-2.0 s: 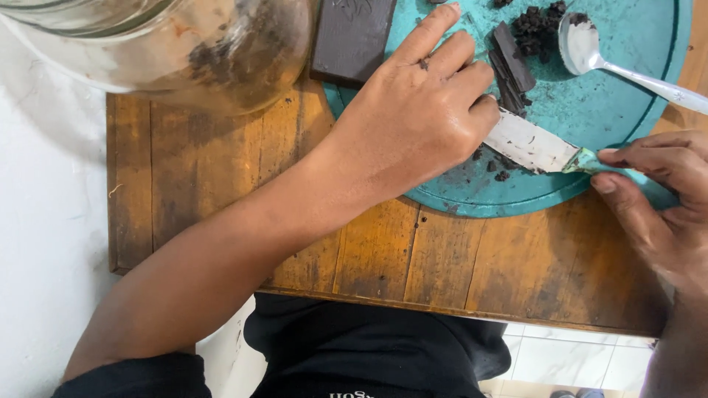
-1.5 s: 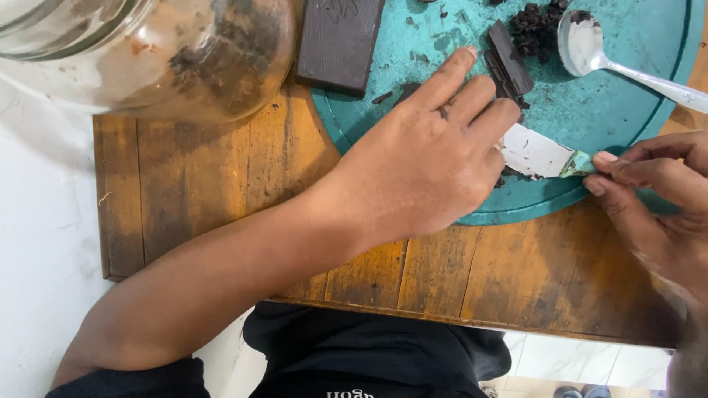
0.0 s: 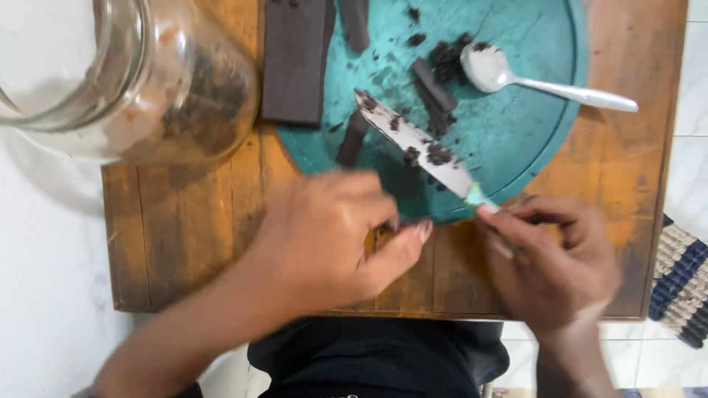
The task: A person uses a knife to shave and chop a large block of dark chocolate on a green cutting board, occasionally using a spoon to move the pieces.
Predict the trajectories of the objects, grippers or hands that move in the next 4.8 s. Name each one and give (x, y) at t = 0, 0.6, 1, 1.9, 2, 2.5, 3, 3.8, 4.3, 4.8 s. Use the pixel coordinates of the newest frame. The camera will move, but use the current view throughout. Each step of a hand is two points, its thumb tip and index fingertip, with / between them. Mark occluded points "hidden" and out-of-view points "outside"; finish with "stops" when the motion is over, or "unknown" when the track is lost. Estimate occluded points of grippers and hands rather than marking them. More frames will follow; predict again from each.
knife with mint-green handle: (457, 180) (397, 175) (384, 199) (379, 208) (382, 203) (368, 231) (350, 234) (371, 230) (384, 233) (378, 222)
metal spoon: (520, 81) (520, 81) (528, 88) (490, 179) (448, 231) (458, 186) (474, 168) (465, 186) (467, 162) (492, 180)
left hand: (421, 235)/(380, 241) (418, 254)/(420, 243) (356, 272)/(386, 259) (347, 268)/(386, 254) (344, 268)/(389, 252) (318, 290)/(367, 280) (301, 291)/(347, 281) (321, 295)/(366, 275) (346, 304)/(325, 308) (339, 286)/(315, 295)
right hand: (482, 217)/(491, 212) (550, 193)/(552, 162) (547, 99)/(559, 92) (521, 196)/(504, 188) (467, 233)/(469, 227) (484, 191)/(477, 184) (495, 174)/(493, 172) (483, 194)/(487, 192) (481, 177)/(480, 170) (504, 196)/(506, 192)

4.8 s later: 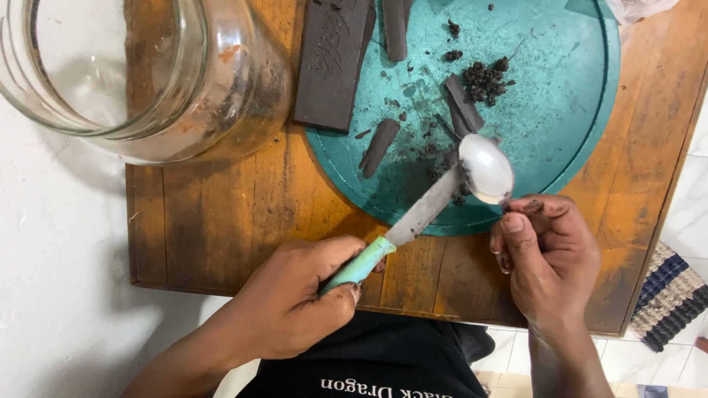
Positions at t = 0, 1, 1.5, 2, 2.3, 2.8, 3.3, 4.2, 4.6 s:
knife with mint-green handle: (398, 232) (345, 212) (375, 232) (380, 226) (371, 223) (391, 236) (476, 233) (547, 232) (537, 227)
metal spoon: (503, 200) (493, 189) (529, 175) (530, 198) (575, 188) (564, 118) (581, 109) stops
thin ridged dark chocolate slivers: (458, 122) (458, 122) (458, 122) (458, 122) (458, 122) (458, 122) (458, 122) (450, 128) (447, 131)
left hand: (359, 289)/(337, 295) (302, 256)/(316, 226) (324, 283)/(341, 246) (329, 275)/(344, 239) (322, 273)/(334, 238) (351, 298)/(333, 304) (469, 348)/(476, 254) (452, 108)/(459, 116) (426, 112)/(441, 104)
right hand: (512, 215)/(513, 210) (506, 197)/(511, 191) (535, 192)/(535, 185) (537, 213)/(536, 206) (579, 203)/(586, 197) (555, 159)/(572, 136) (461, 273)/(481, 229) (563, 264)/(566, 231) (551, 259)/(550, 220)

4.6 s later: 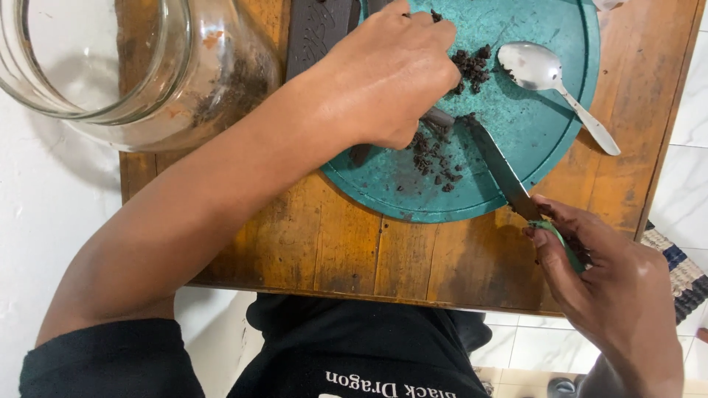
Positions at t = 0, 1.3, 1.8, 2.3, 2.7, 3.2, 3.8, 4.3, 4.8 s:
knife with mint-green handle: (527, 207) (507, 192) (532, 149) (513, 164) (455, 156) (416, 167) (389, 172) (409, 182) (415, 165)
metal spoon: (562, 91) (562, 91) (562, 91) (562, 91) (562, 91) (562, 91) (510, 120) (543, 95) (543, 110)
long flat dark chocolate strip: hidden (396, 61) (381, 60) stops
thin ridged dark chocolate slivers: (438, 117) (428, 80) stops
left hand: (416, 98)/(430, 90) (366, 84)/(401, 82) (406, 97)/(441, 86) (468, 172)/(436, 173) (457, 185)/(446, 176) (412, 197)/(406, 190) (383, 191)/(376, 190) (402, 212)/(395, 202) (409, 193)/(403, 181)
right hand: (541, 237)/(540, 199) (531, 203)/(531, 209) (555, 163)/(561, 157) (530, 197)/(549, 165) (446, 213)/(532, 137) (590, 112)/(603, 105) (564, 126)/(552, 124) (552, 123)/(573, 104) (555, 135)/(567, 124)

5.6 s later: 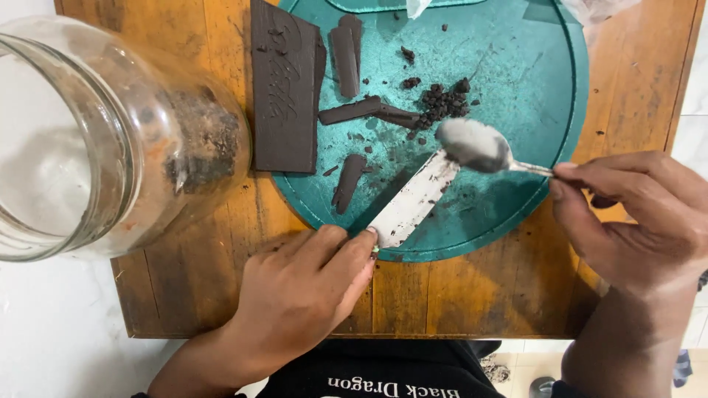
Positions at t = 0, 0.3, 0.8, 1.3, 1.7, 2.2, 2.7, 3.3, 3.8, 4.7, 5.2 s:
knife with mint-green handle: (385, 230) (370, 224) (367, 226) (392, 218) (389, 220) (381, 218) (371, 222) (392, 225) (384, 216) (353, 215) (370, 221)
metal spoon: (518, 167) (487, 201) (533, 132) (525, 139) (542, 148) (526, 178) (535, 137) (537, 143) (574, 133) (501, 142) (533, 119)
left hand: (369, 261)/(374, 235) (352, 248)/(350, 234) (351, 247)/(345, 240) (380, 247)/(371, 225) (379, 251)/(373, 228) (369, 248)/(362, 230) (355, 242)/(346, 240) (381, 256)/(375, 233) (373, 248)/(364, 233) (343, 245)/(337, 220) (358, 246)/(348, 225)
right hand: (555, 172)/(566, 167) (531, 207)/(542, 206) (565, 152)/(574, 146) (540, 164)/(554, 151) (554, 170)/(572, 159) (554, 187)/(574, 182) (568, 158)/(584, 150) (549, 164)/(563, 158) (592, 154)/(615, 146) (545, 147)/(563, 168) (558, 137)/(568, 136)

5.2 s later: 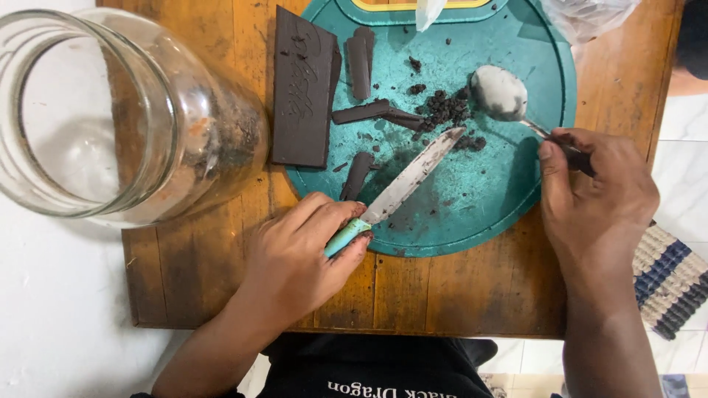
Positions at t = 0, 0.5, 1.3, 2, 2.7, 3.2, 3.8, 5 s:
knife with mint-green handle: (378, 210) (424, 249) (468, 202) (478, 202) (443, 228) (435, 236) (426, 239) (421, 227)
short dark chocolate piece: (356, 177) (356, 177) (356, 177) (374, 181) (391, 176) (388, 173) (384, 179) (382, 175)
left hand: (366, 234)/(358, 213) (413, 277)/(411, 246) (323, 221)/(322, 206) (367, 207)/(362, 182) (388, 201)/(387, 184) (385, 201)/(386, 190) stops
right hand: (551, 141)/(559, 139) (544, 172)/(571, 144) (480, 265)/(492, 228) (473, 258)/(498, 226) (466, 281)/(465, 237) (456, 287)/(452, 250) (443, 292)/(434, 240) (450, 282)/(431, 240)

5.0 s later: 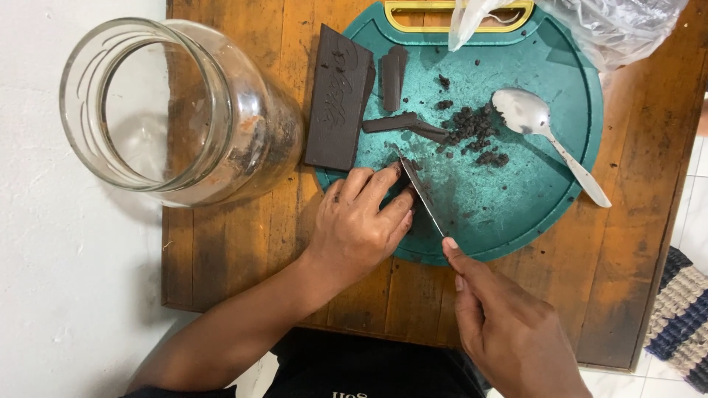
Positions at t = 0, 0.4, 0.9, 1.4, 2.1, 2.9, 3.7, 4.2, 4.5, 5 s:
knife with mint-green handle: (440, 232) (440, 230) (435, 217) (435, 211) (438, 225) (423, 209) (435, 223) (431, 225) (430, 225) (421, 198)
right hand: (465, 288)/(449, 245) (467, 286)/(449, 247) (451, 271)/(440, 232) (452, 263)/(442, 221) (455, 278)/(444, 238) (436, 252)/(427, 222) (450, 273)/(442, 235) (446, 272)/(439, 235) (448, 268)/(438, 237) (433, 243)/(427, 218)

